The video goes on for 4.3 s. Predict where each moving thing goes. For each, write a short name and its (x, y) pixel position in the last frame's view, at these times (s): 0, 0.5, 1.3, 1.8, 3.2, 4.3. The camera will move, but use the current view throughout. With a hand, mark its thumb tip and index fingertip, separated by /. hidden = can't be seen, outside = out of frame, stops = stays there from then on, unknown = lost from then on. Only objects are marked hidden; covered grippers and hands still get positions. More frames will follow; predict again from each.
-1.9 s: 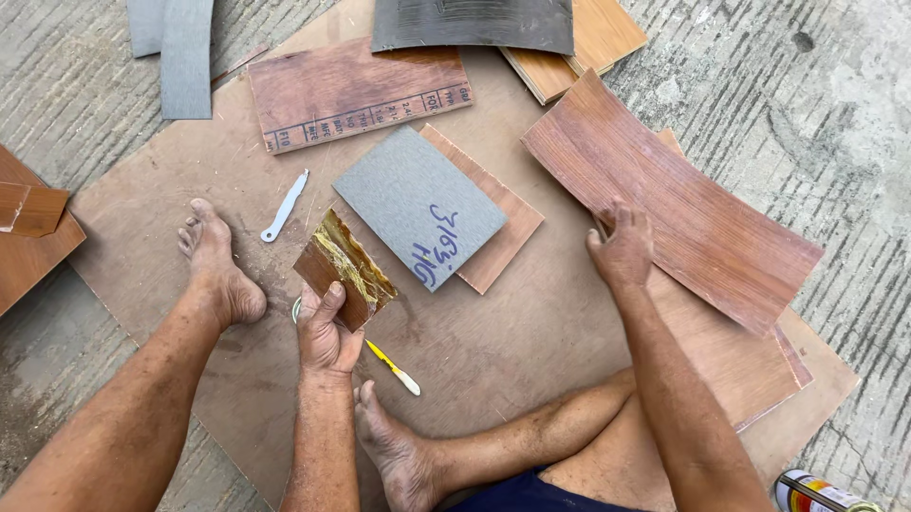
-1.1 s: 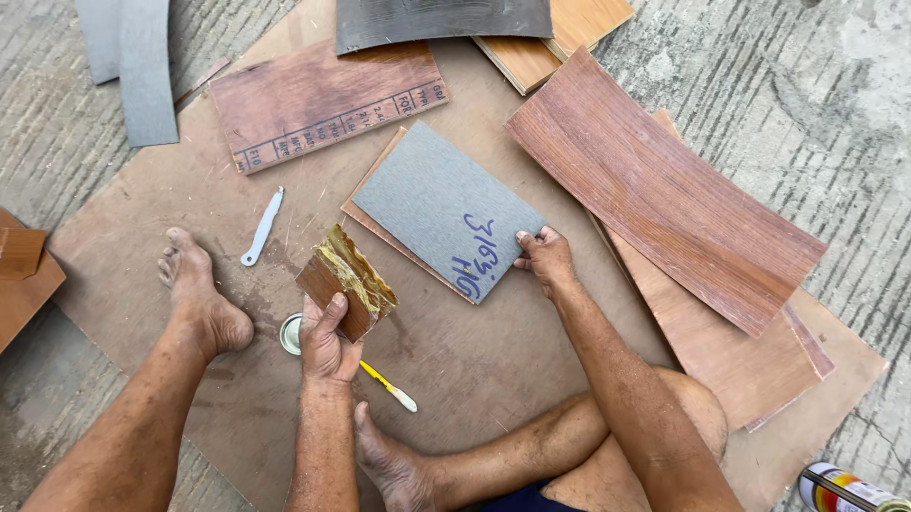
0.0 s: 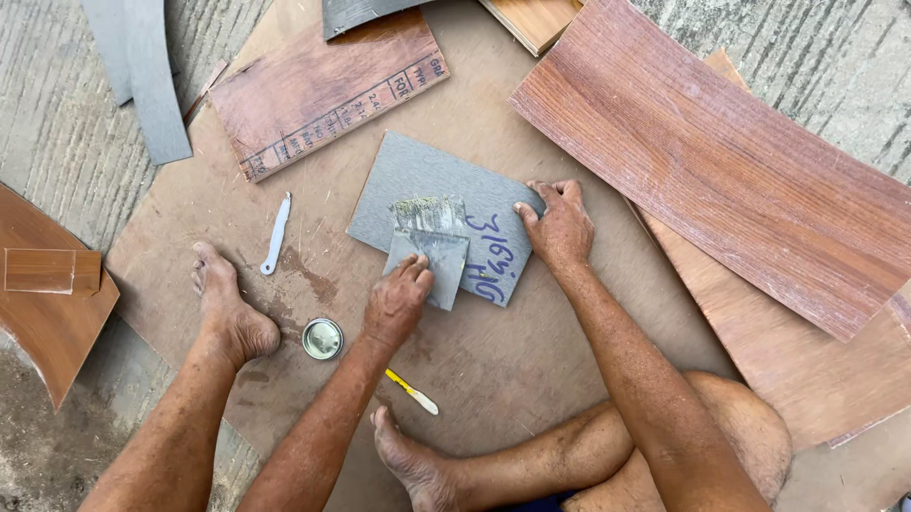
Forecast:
small glue-coated laminate spreader: (427, 266) (399, 198) (467, 262) (434, 241) (381, 208) (325, 202)
grey laminate sheet with blue writing: (443, 216) (463, 227) (461, 217) (461, 211) (460, 200) (448, 209)
left hand: (419, 283)/(425, 275) (381, 220)/(382, 198) (446, 278)/(454, 270) (417, 256)/(419, 248) (379, 222)/(355, 202) (323, 191)/(321, 178)

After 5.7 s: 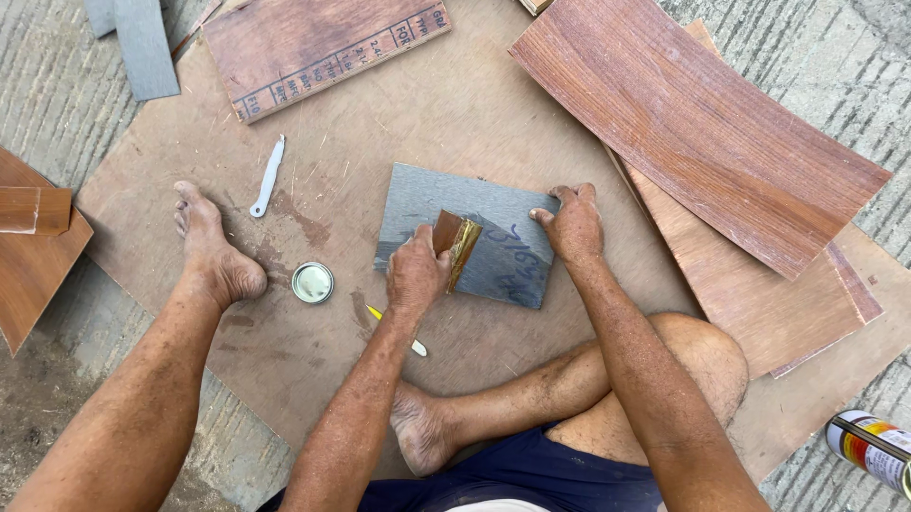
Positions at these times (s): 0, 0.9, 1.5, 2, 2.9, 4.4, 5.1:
small glue-coated laminate spreader: (454, 247) (325, 267) (335, 270) (406, 315) (401, 284) (447, 285) (424, 263)
grey laminate sheet with blue writing: (468, 235) (468, 234) (467, 236) (422, 247) (488, 248) stops
small rectangular plywood piece: hidden hidden (463, 235) (424, 234) (496, 236) stops
open tin can of adhesive: (873, 448) (873, 448) (873, 448) (873, 448) outside (544, 202) (539, 209)
left hand: (180, 185)/(185, 214) (179, 183)/(184, 213) (335, 279)/(311, 260) (572, 397)/(562, 351) (399, 307)/(354, 274) (428, 301)/(435, 293) (407, 282)/(410, 270)
right hand: (531, 217)/(553, 195) (531, 219)/(551, 198) (546, 225)/(565, 196) (548, 263)/(587, 216) outside (514, 258)/(492, 215) (516, 256)/(519, 204)

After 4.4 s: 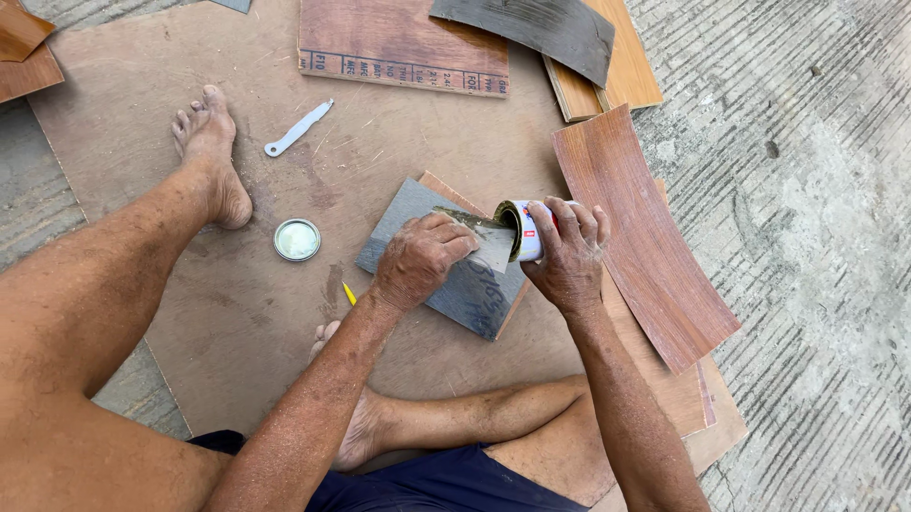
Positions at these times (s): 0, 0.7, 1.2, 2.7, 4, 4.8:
small glue-coated laminate spreader: (481, 240) (445, 227) (473, 263) (390, 205) (373, 215) (423, 210)
open tin can of adhesive: (532, 230) (525, 234) (519, 239) (520, 177) stops
left hand: (458, 248)/(468, 243) (421, 237)/(432, 227) (445, 267)/(459, 262) (387, 200)/(383, 191) (369, 209)/(355, 205) (412, 198)/(402, 186)
right hand: (520, 250)/(533, 204) (515, 253)/(546, 208) (514, 261)/(548, 217) (507, 274)/(537, 242) (508, 272)/(533, 240) (506, 271)/(529, 237)

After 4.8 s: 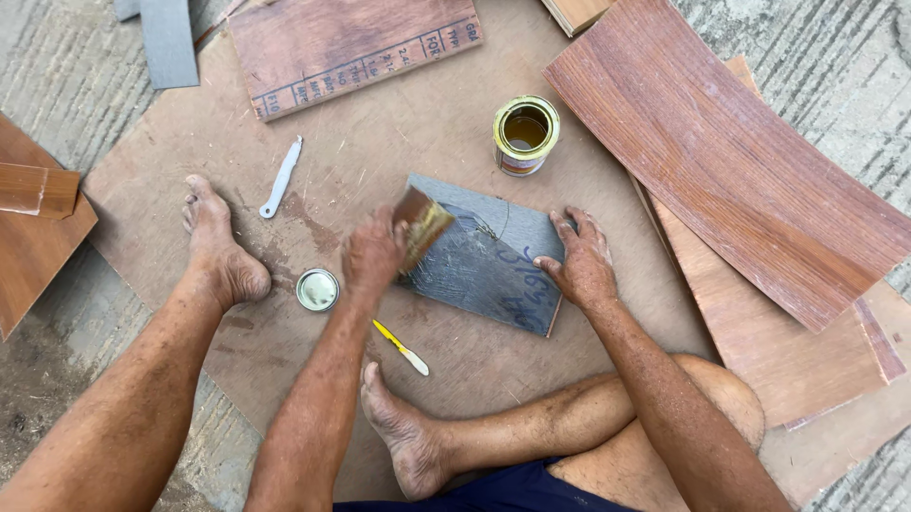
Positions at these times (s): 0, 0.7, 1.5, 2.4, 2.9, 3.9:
small glue-coated laminate spreader: (419, 228) (388, 161) (378, 253) (477, 212) (453, 204) (416, 214)
grey laminate sheet with blue writing: (480, 255) (470, 252) (492, 256) (494, 256) (502, 259) (503, 261)
left hand: (401, 219)/(386, 210) (377, 172)/(367, 163) (376, 253)/(345, 238) (465, 210)/(442, 177) (439, 202)/(418, 178) (406, 218)/(392, 200)
right hand: (535, 266)/(554, 214) (530, 266)/(550, 213) (543, 267)/(567, 219) (547, 266)/(573, 218) stops

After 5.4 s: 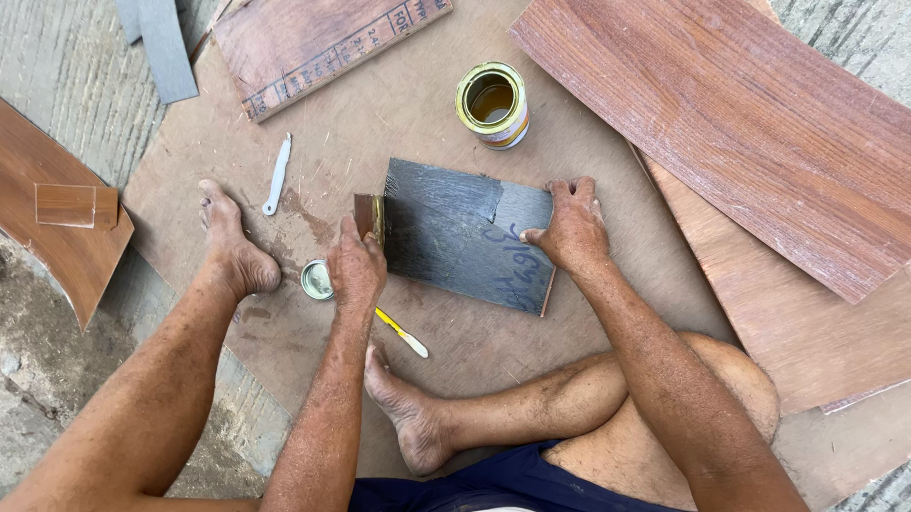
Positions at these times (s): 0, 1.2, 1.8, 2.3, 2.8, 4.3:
small glue-coated laminate spreader: (370, 223) (504, 204) (452, 195) (494, 199) (467, 220) (407, 251)
open tin can of adhesive: (494, 107) (494, 107) (494, 107) (494, 107) (494, 107) (510, 175)
left hand: (372, 238)/(354, 220) (511, 231)/(526, 213) (438, 211)/(439, 193) (486, 209)/(491, 199) (457, 232)/(449, 211) (389, 271)/(387, 258)
right hand: (521, 240)/(549, 187) (554, 235)/(585, 202) (547, 238)/(580, 217) (548, 241)/(584, 223) (553, 242)/(586, 221) (472, 215)/(448, 185)

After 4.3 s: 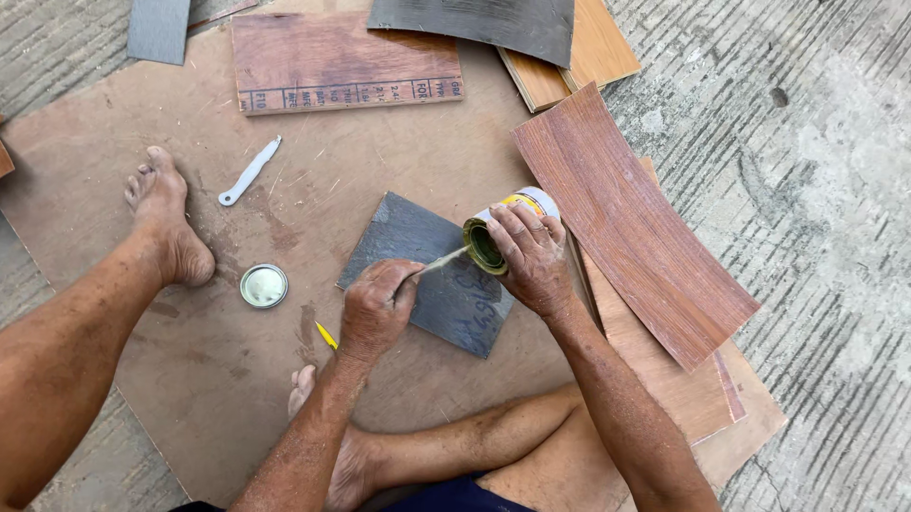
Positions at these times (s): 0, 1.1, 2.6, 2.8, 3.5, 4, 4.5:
small glue-coated laminate spreader: (436, 265) (465, 302) (453, 263) (457, 265) (525, 287) (454, 265) (532, 285)
open tin can of adhesive: (508, 232) (525, 266) (476, 170) stops
left hand: (412, 278)/(416, 266) (438, 302)/(448, 298) (430, 276)/(438, 264) (435, 275)/(440, 264) (511, 307)/(516, 289) (439, 274)/(444, 260) (508, 289)/(520, 280)
right hand: (485, 251)/(492, 221) (510, 294)/(490, 250) (487, 209)/(528, 146) (524, 286)/(548, 263) (487, 342)/(505, 332) (488, 338)/(506, 335) (501, 340)/(510, 330)

